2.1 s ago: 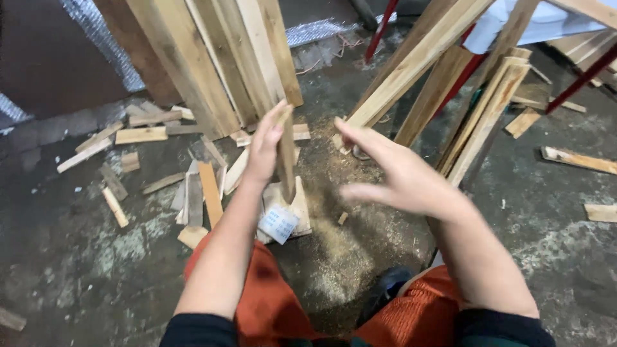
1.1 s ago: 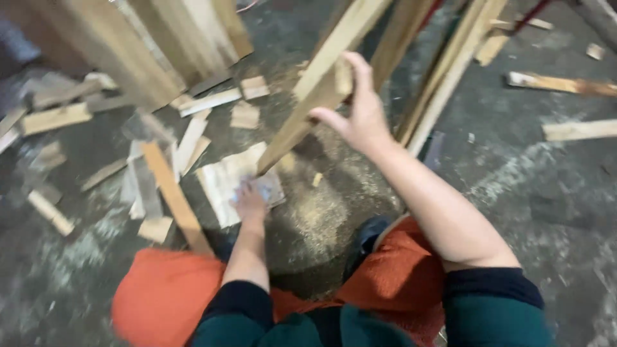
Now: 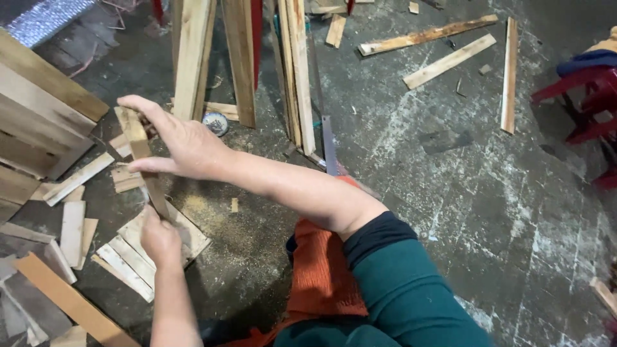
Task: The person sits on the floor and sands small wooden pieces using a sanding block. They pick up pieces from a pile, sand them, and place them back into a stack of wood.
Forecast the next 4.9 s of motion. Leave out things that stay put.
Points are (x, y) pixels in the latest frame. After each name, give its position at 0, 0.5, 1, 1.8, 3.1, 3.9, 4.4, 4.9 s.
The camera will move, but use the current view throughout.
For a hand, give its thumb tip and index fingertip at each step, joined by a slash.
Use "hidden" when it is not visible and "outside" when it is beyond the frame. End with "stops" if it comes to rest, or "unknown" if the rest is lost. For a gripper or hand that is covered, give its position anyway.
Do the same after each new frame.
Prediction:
long brown wooden plank: (145, 164) (134, 165) (151, 164) (124, 187) (120, 204) (165, 152) stops
sandpaper sheet with blue-printed back: (146, 198) (117, 160) (127, 152) (105, 142) (120, 163) (152, 186) (151, 211) (151, 220)
left hand: (157, 225)/(151, 202) (139, 209)/(143, 193) (147, 192)/(148, 161) (157, 166)/(143, 142) (160, 170)/(146, 151) (171, 201)/(162, 181) (168, 219)/(161, 208) (167, 218)/(154, 202)
right hand: (126, 175)/(122, 103) (123, 182)/(113, 108) (161, 169)/(148, 99) (155, 146)/(129, 98) (159, 144)/(129, 110) (195, 108)/(191, 98) (200, 112)/(185, 86) unknown

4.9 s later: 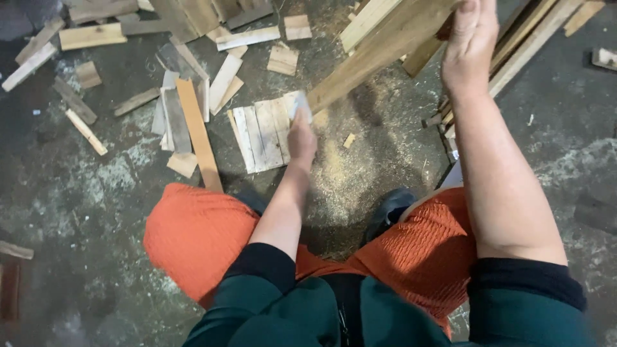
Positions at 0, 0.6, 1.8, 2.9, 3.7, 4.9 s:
long brown wooden plank: (381, 52) (388, 47) (365, 59) (375, 51) (373, 63) (381, 65)
sandpaper sheet with blue-printed back: (301, 107) (325, 76) (301, 98) (354, 41) (344, 56) (345, 68)
left hand: (309, 113)/(306, 92) (328, 101)/(332, 67) (297, 116)/(302, 100) (347, 71)/(360, 43) (340, 94)/(350, 53) (324, 100)/(345, 71)

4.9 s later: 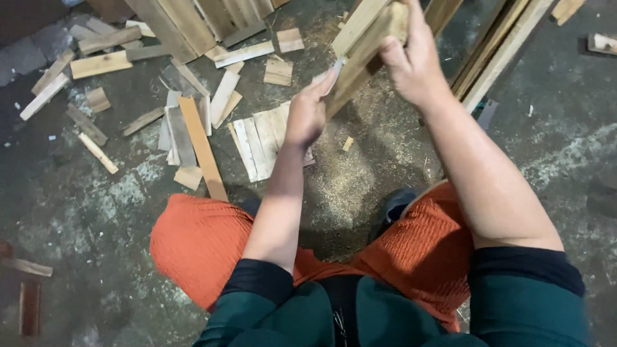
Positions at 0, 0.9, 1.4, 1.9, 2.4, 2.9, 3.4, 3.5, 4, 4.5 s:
long brown wooden plank: (359, 66) (356, 74) (362, 70) (350, 74) (358, 69) (364, 58) (351, 69) stops
sandpaper sheet with blue-printed back: (334, 73) (298, 125) (351, 73) (294, 126) (315, 95) (355, 21) hidden hidden hidden (329, 70)
left hand: (316, 105)/(334, 76) (304, 136)/(306, 129) (337, 99)/(353, 71) (296, 128)/(302, 131) (315, 114)/(322, 85) (340, 71)/(357, 20) (314, 122)/(316, 114) (318, 106)/(323, 85) (293, 132)/(302, 127) (316, 96)/(326, 66)
right hand: (384, 41)/outside (419, 3)/outside (401, 19)/(403, 22) (402, 12)/(397, 3) (402, 20)/outside (391, 20)/(376, 12) (405, 9)/(388, 2) (402, 13)/outside (415, 9)/(426, 25) (413, 6)/(423, 16)

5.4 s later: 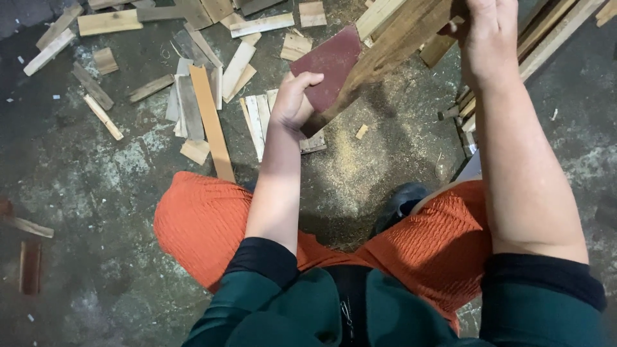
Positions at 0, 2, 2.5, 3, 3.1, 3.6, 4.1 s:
long brown wooden plank: (386, 56) (390, 55) (380, 64) (377, 62) (373, 67) (380, 56) (380, 45)
sandpaper sheet with blue-printed back: (328, 66) (375, 34) (305, 118) (312, 110) (303, 132) (361, 46) (381, 32)
left hand: (320, 76)/(304, 73) (371, 73)/(374, 40) (311, 125)/(312, 122) (316, 128)/(314, 102) (308, 132)/(302, 125) (361, 85)/(358, 56) (380, 76)/(375, 41)
right hand: outside outside/(460, 14) outside outside/(471, 10) outside/(465, 8) outside/(453, 27) outside

